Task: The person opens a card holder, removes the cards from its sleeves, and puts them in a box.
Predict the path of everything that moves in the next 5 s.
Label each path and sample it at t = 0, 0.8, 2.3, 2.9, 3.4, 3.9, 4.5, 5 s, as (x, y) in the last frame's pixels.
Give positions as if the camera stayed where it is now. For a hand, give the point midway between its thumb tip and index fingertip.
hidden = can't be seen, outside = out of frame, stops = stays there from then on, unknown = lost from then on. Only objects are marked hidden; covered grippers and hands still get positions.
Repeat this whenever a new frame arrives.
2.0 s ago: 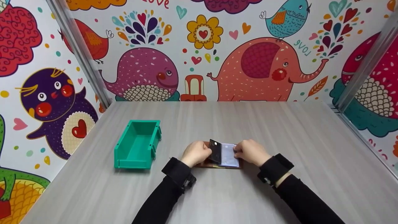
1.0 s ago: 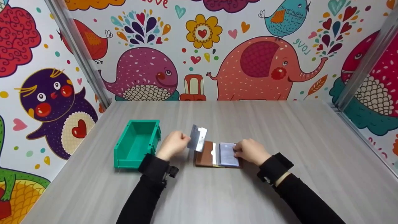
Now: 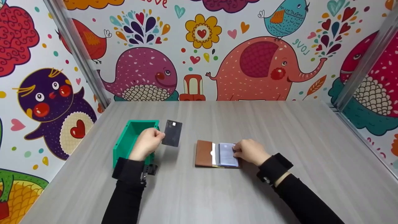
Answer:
black chip card: (172, 133) (151, 133) (136, 137) (140, 147) stops
left hand: (159, 140) (139, 141) (125, 145) (123, 145) (126, 144) (132, 140) (147, 137) (162, 139)

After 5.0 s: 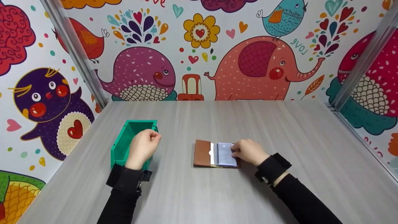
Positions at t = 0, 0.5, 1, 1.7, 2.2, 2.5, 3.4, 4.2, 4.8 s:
left hand: (160, 139) (176, 144) (190, 151) (196, 157) (194, 161) stops
right hand: (232, 157) (232, 157) (232, 156) (233, 158) (232, 156) (232, 156) (232, 151) stops

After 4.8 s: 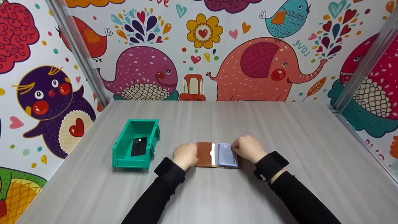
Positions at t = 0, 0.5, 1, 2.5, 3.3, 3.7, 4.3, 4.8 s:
left hand: (195, 161) (195, 160) (195, 161) (201, 157) (215, 156) (221, 161) (219, 163) (216, 161)
right hand: (233, 150) (233, 153) (231, 154) (229, 157) stops

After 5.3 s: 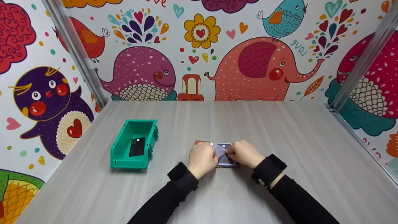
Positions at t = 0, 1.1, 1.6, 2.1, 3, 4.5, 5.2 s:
left hand: (212, 161) (207, 158) (203, 157) (198, 157) (194, 160) stops

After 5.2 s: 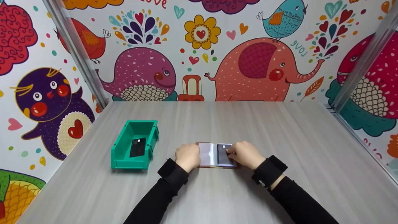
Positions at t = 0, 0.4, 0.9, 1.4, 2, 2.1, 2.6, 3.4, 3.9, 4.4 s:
left hand: (195, 160) (195, 160) (196, 161) (195, 160) (196, 159) (196, 159) (196, 160) (209, 159) stops

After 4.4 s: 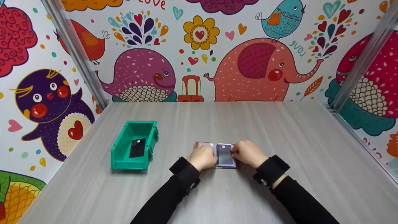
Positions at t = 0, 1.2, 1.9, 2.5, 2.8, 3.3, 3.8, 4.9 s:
black chip card: (225, 154) (225, 154) (225, 154) (224, 155) (220, 155) (215, 154) (212, 154) (211, 151)
left hand: (212, 161) (215, 162) (216, 162) (215, 162) (212, 162) (206, 162) (203, 162) (200, 158)

